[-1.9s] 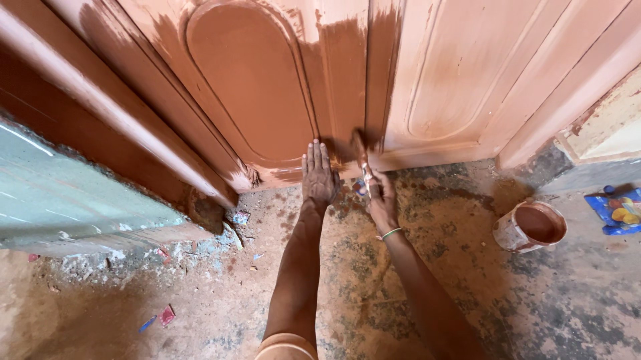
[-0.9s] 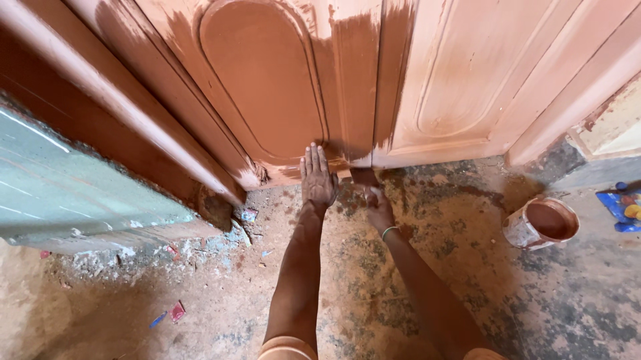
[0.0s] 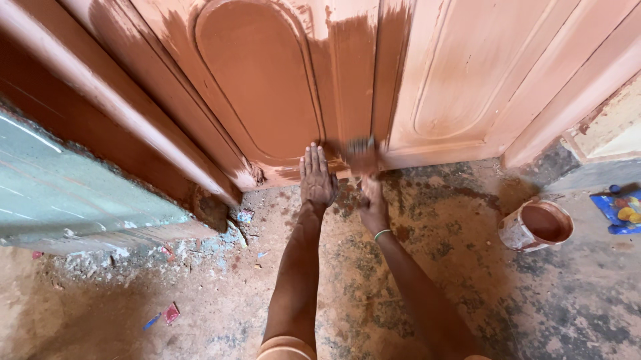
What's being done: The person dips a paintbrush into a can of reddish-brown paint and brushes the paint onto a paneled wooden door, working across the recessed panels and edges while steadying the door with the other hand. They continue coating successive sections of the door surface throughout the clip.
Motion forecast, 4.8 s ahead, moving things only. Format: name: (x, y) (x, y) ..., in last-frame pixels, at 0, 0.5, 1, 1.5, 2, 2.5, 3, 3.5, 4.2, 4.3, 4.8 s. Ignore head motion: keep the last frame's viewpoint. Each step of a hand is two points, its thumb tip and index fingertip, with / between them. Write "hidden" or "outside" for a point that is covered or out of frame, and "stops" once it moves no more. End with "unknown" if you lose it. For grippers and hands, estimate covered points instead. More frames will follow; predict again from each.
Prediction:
wide flat paintbrush: (365, 168) (362, 151) (361, 127) (357, 161) (347, 50) (364, 169) (427, 69) (403, 148) (446, 51) (427, 63) (423, 158)
left hand: (331, 170)/(317, 147) (332, 170)/(317, 147) (331, 170)/(317, 146) (331, 167)/(318, 140) (323, 177)/(305, 154) (340, 186)/(318, 161) (352, 153)/(335, 124) (375, 131)/(355, 105) (368, 122)/(345, 98) (369, 127)/(348, 101) (373, 144)/(356, 118)
right hand: (362, 197)/(367, 176) (362, 174)/(361, 156) (361, 167)/(366, 142) (356, 179)/(353, 163) (347, 109)/(350, 74) (361, 170)/(358, 175) (437, 132)/(436, 104) (401, 177)/(400, 161) (452, 111)/(462, 70) (432, 120)/(439, 84) (442, 184)/(416, 148)

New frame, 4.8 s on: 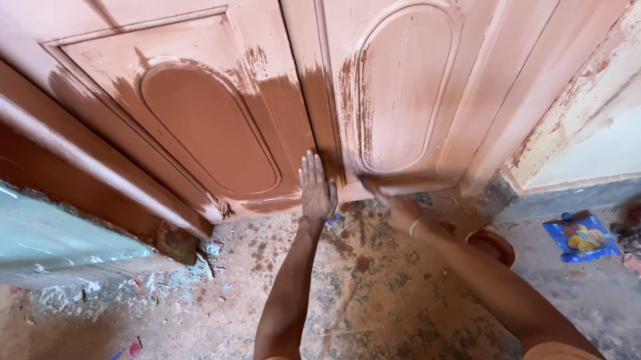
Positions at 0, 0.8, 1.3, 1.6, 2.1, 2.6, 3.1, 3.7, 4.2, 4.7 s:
wide flat paintbrush: (377, 191) (359, 153) (369, 142) (378, 102) (364, 197) (379, 93) (364, 185) (359, 103) (367, 198) (369, 91)
right hand: (395, 215)/(370, 181) (381, 195)/(370, 156) (390, 176)/(380, 146) (380, 147)/(382, 125) (363, 205)/(360, 203) (379, 142)/(382, 117) (370, 207)/(368, 193) (371, 153)/(361, 129) (363, 207)/(358, 201) (373, 143)/(369, 121)

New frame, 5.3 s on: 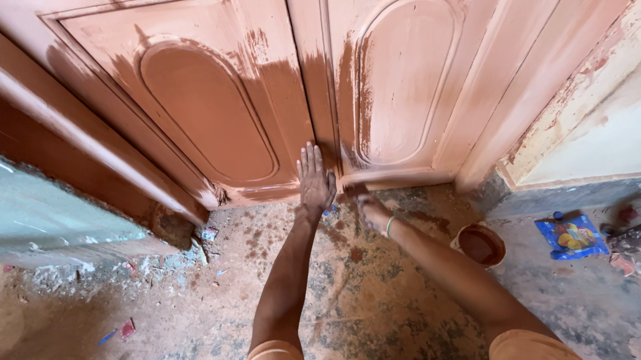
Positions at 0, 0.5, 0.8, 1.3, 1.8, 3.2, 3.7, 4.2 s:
wide flat paintbrush: (359, 196) (361, 98) (357, 129) (360, 183) (358, 101) (361, 145) (365, 190) (364, 144)
right hand: (359, 204)/(352, 203) (367, 144)/(365, 115) (357, 168)/(356, 145) (362, 202)/(355, 185) (358, 152)/(358, 126) (375, 182)/(372, 153) (384, 218)/(372, 188) (371, 175)/(374, 151)

